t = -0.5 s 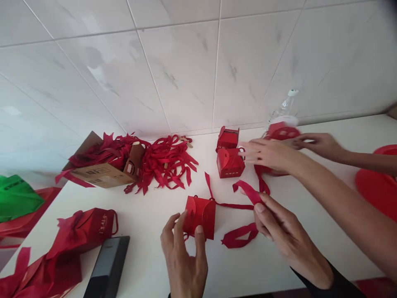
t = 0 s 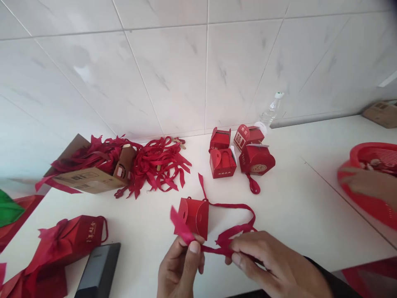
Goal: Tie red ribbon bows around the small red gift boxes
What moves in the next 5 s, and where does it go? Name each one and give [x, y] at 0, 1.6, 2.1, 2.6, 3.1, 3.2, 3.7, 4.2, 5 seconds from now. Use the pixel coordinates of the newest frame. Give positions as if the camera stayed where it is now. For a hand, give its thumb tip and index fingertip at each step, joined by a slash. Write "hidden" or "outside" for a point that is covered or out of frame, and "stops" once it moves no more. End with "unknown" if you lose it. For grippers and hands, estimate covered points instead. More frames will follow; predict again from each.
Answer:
red satin ribbon: [210, 248] hidden hidden hidden [211, 226] [210, 223] [205, 221] [198, 218] [199, 216]
small red gift box with cord handle: [194, 218] [194, 218] [194, 218] [194, 218] [199, 224] [199, 223] [198, 222] [197, 221] [191, 225]
left hand: [192, 237]/[197, 241] outside outside [148, 296]/[158, 266] [189, 240]/[181, 220] [188, 235]/[186, 220] [185, 231]/[184, 221] [186, 218]/[189, 220] [102, 219]/[114, 216]

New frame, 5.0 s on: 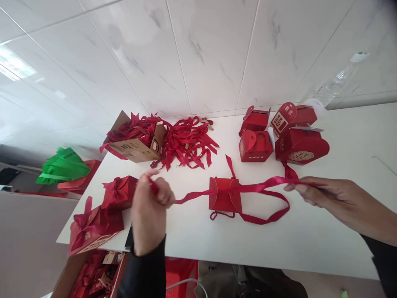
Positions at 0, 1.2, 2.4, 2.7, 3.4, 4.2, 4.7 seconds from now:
red satin ribbon: [233, 190] [223, 187] [227, 188] [228, 191] [227, 196] stops
left hand: [150, 176]/[159, 176] [228, 188]/[228, 201] [228, 187]/[235, 196] [228, 186]/[235, 190] [228, 190]/[235, 193] [228, 196]/[234, 198] [228, 195]/[234, 196]
right hand: [296, 187]/[285, 188] [240, 190]/[239, 186] [234, 180]/[232, 188] [236, 182]/[233, 191] [237, 188]/[238, 198] [240, 194]/[240, 203] [239, 194]/[235, 201]

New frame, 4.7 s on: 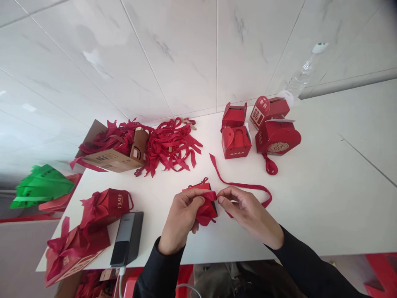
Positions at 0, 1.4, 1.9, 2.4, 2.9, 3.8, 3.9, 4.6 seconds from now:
red satin ribbon: [208, 199] [218, 166] [216, 185] [212, 186] [208, 187] [205, 196] [208, 197] [211, 208]
small red gift box with cord handle: [201, 204] [223, 203] [223, 203] [223, 203] [223, 203] [218, 210] [219, 209] [214, 210]
left hand: [206, 198]/[214, 197] [212, 187]/[222, 186] [227, 193]/[231, 186] [209, 181]/[220, 195] [205, 188]/[217, 181] [213, 197]/[214, 192] [208, 196]/[215, 191] [202, 210]/[205, 207]
right hand: [217, 196]/[216, 202] [223, 149]/[218, 157] [212, 158]/[198, 131] [218, 192]/[211, 185] [217, 195]/[222, 191] [218, 194]/[217, 194] [218, 191]/[216, 194] [220, 196]/[224, 202]

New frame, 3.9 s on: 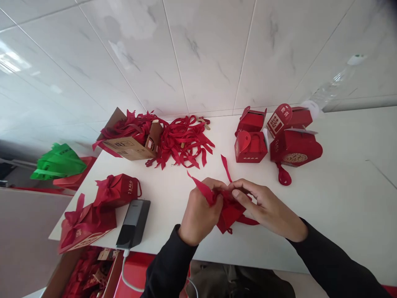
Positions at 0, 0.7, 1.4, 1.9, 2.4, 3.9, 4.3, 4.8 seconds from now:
red satin ribbon: [220, 195] [221, 206] [223, 197] [223, 192] [224, 195] [229, 194] [235, 196] [233, 197]
small red gift box with cord handle: [228, 209] [222, 209] [224, 196] [226, 193] [228, 200] [229, 200] [234, 203] [232, 202]
left hand: [220, 194]/[228, 190] [212, 206]/[216, 204] [201, 202]/[203, 211] [206, 182]/[212, 193] [204, 182]/[211, 198] [221, 190]/[229, 187] [228, 186]/[231, 184] [224, 193]/[233, 190]
right hand: [231, 190]/[227, 194] [232, 196]/[235, 202] [244, 184]/[245, 189] [241, 182]/[240, 185] [241, 188]/[240, 187] [231, 182]/[226, 186] [245, 189]/[245, 196] [239, 185]/[229, 185]

